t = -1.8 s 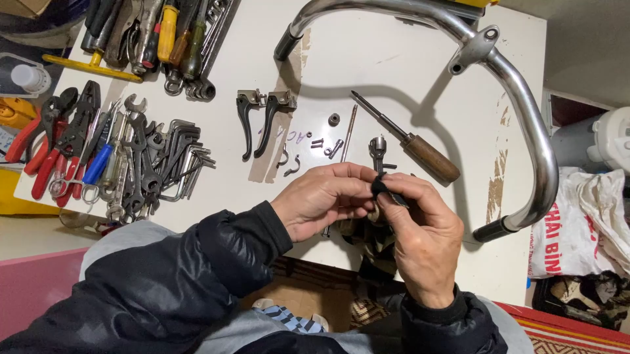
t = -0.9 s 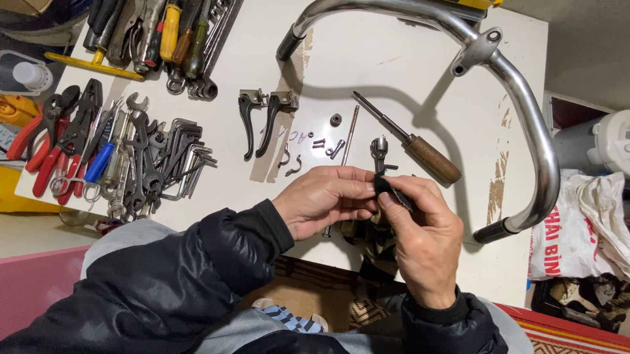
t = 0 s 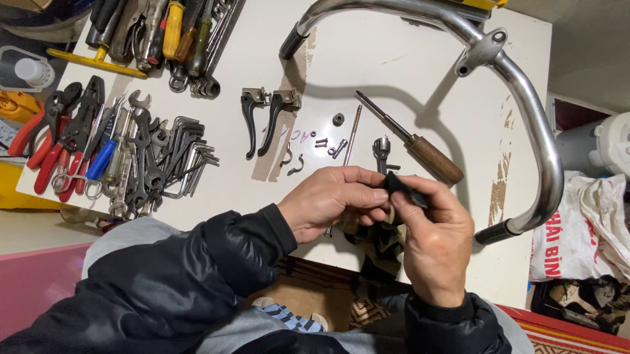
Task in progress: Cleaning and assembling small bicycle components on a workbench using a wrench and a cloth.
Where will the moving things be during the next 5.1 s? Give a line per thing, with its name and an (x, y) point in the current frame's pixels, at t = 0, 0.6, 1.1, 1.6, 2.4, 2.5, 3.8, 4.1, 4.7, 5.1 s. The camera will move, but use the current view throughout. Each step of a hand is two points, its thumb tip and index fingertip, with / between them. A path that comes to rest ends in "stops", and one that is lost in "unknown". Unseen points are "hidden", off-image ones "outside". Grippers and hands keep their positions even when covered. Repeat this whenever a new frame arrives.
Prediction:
black and tan camouflage cloth: (380, 228) (385, 222) (386, 222) (383, 225) (380, 226) (379, 226) (381, 228) (380, 217) (392, 212) (385, 217)
left hand: (384, 197)/(387, 185) (386, 189)/(369, 205) (392, 195)/(380, 208) (396, 213)/(355, 212) (390, 190)/(388, 201) (390, 191)/(383, 199) (388, 201)/(386, 208) (359, 173)/(357, 173) (299, 133)/(295, 144) (293, 134)/(292, 143)
right hand: (394, 197)/(402, 178) (412, 191)/(418, 176) (410, 192)/(416, 176) (403, 193)/(409, 178) (399, 193)/(404, 178) (400, 193)/(403, 178) (400, 198)/(406, 182) (428, 188)/(434, 175) (453, 190)/(464, 178) (430, 205)/(434, 189)

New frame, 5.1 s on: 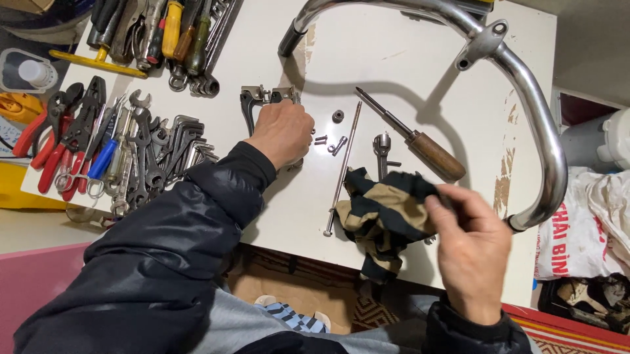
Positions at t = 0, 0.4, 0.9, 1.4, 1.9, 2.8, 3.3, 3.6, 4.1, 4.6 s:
black and tan camouflage cloth: (384, 214) (377, 217) (378, 215) (378, 213) (378, 214) (375, 213) (376, 213) (372, 212) (363, 204) (369, 206)
left hand: (292, 132)/(292, 141) (297, 128)/(287, 140) (295, 165)/(281, 170) (299, 147)/(289, 148) (303, 129)/(298, 134) (309, 128)/(299, 136) (298, 127)/(299, 139) (301, 148)/(285, 144) (301, 144)/(290, 145) (286, 107)/(284, 111)
right hand: (430, 202)/(434, 186) (415, 208)/(415, 194) (413, 208)/(412, 194) (415, 210)/(412, 194) (414, 208)/(412, 195) (412, 209)/(409, 195) (413, 208)/(410, 194) (391, 216)/(397, 197) (384, 229)/(373, 200) (384, 235)/(382, 207)

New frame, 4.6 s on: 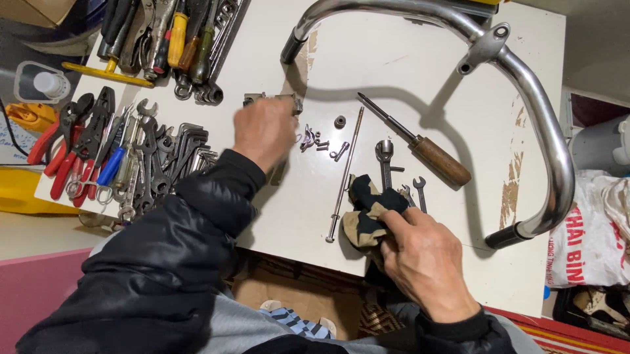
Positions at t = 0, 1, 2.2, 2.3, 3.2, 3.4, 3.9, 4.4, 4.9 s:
black and tan camouflage cloth: (371, 211) (442, 223) (395, 235) (406, 230) (398, 248) (381, 239) (399, 238) (403, 236) (394, 235)
black brake lever with metal mount: (288, 102) (296, 102) (315, 286) (316, 285) (330, 266) (319, 275) (326, 279) (344, 264) (342, 275)
left hand: (289, 113)/(287, 117) (285, 106)/(284, 102) (361, 258)/(369, 229) (356, 259)/(361, 222) (368, 226)/(386, 202) (364, 209)/(379, 201) (373, 220)/(379, 209) (381, 229)/(382, 221) (383, 233)/(387, 225)
right hand: (386, 240)/(384, 212) (503, 237)/(507, 201) (411, 223)/(406, 207) (428, 228)/(420, 216) (418, 255)/(403, 222) (390, 269)/(389, 235) (400, 228)/(414, 200) (406, 239)/(411, 211) (394, 260)/(406, 226)

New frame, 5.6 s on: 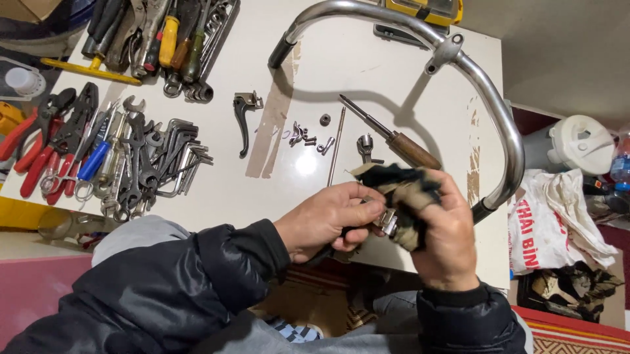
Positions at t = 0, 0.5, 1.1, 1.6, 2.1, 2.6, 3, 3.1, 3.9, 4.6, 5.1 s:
black and tan camouflage cloth: (406, 202) (408, 209) (432, 208) (376, 192) (393, 210) (380, 207) (384, 214) (386, 214) (381, 215) (397, 214) (399, 206)
black brake lever with metal mount: (364, 224) (356, 225) (351, 212) (334, 216) (360, 222) (348, 216) (355, 222) (354, 220) (355, 224) (379, 221) (378, 206)
left hand: (381, 204)/(381, 207) (378, 199)/(384, 205) (361, 185)/(369, 194) (362, 170)/(356, 191) (377, 184)/(378, 208) (365, 180)/(370, 203) (372, 184)/(370, 207) (369, 183)/(377, 206) (371, 186)/(369, 211) (385, 201)/(380, 216) (382, 214)/(397, 173)
right hand: (407, 192)/(415, 173) (426, 200)/(405, 186) (482, 212)/(478, 188) (385, 230)/(380, 193) (399, 203)/(415, 175) (390, 219)/(387, 209) (396, 211)/(394, 201) (400, 203)/(395, 185) (393, 218)/(397, 207) (406, 192)/(406, 190) (410, 208)/(413, 182)

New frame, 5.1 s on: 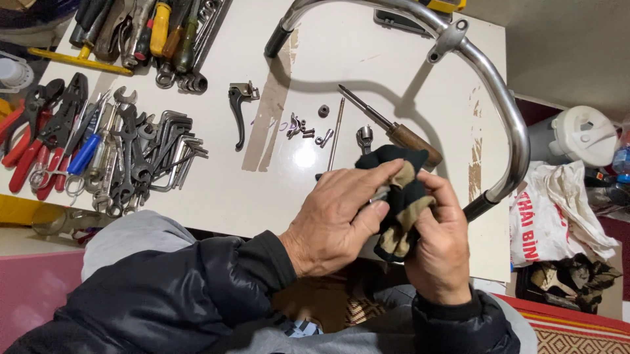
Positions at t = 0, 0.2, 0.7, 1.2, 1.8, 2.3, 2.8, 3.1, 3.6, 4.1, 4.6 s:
black and tan camouflage cloth: (400, 199) (404, 202) (395, 201) (416, 198) (405, 199) (397, 202) (423, 196) (405, 193) (421, 194) (403, 201) (392, 201)
black brake lever with metal mount: (378, 199) (377, 201) (371, 179) (370, 184) (373, 181) (367, 190) (372, 199) (369, 197) (374, 204) (378, 204) (363, 194)
left hand: (382, 207)/(399, 165) (379, 221)/(394, 163) (370, 209)/(386, 186) (379, 208)/(387, 180) (380, 207)/(391, 186) (382, 204)/(382, 183) (384, 215)/(387, 192) (386, 217)/(383, 190) (390, 220)/(394, 192) (390, 219)/(388, 195) (380, 206)/(379, 187)
right hand: (412, 201)/(414, 175) (410, 199)/(420, 190) (403, 212)/(404, 187) (431, 191)/(451, 177) (413, 210)/(414, 190) (399, 215)/(407, 169) (439, 204)/(454, 184) (408, 218)/(408, 181) (425, 202)/(441, 183) (410, 209)/(413, 193) (401, 224)/(392, 190)

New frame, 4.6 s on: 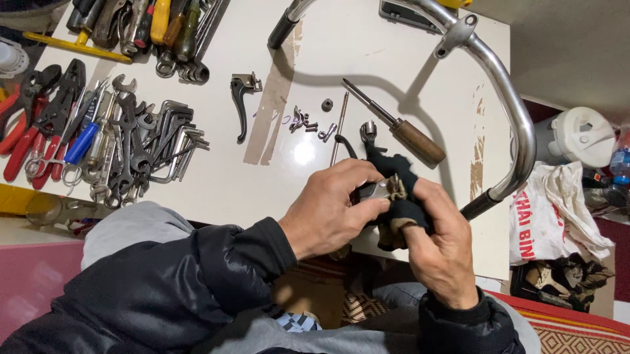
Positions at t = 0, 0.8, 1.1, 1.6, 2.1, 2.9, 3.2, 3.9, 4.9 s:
black and tan camouflage cloth: (397, 197) (398, 192) (403, 200) (407, 210) (404, 220) (407, 218) (403, 215) (415, 209) (403, 212)
black brake lever with metal mount: (368, 189) (370, 187) (373, 188) (374, 189) (385, 207) (384, 205) (383, 191) (367, 180) (378, 176)
left hand: (385, 201)/(384, 182) (387, 202)/(387, 182) (392, 201)/(390, 174) (388, 202)/(385, 180) (394, 218)/(398, 203) (393, 220)/(398, 194) (389, 204)/(396, 185) (382, 195)/(374, 183) (393, 203)/(392, 191)
right hand: (405, 220)/(397, 185) (413, 228)/(398, 197) (421, 221)/(416, 193) (419, 225)/(417, 203) (413, 217)/(416, 209) (415, 206)/(424, 197) (413, 220)/(421, 203) (432, 206)/(445, 189) (412, 210)/(418, 192)

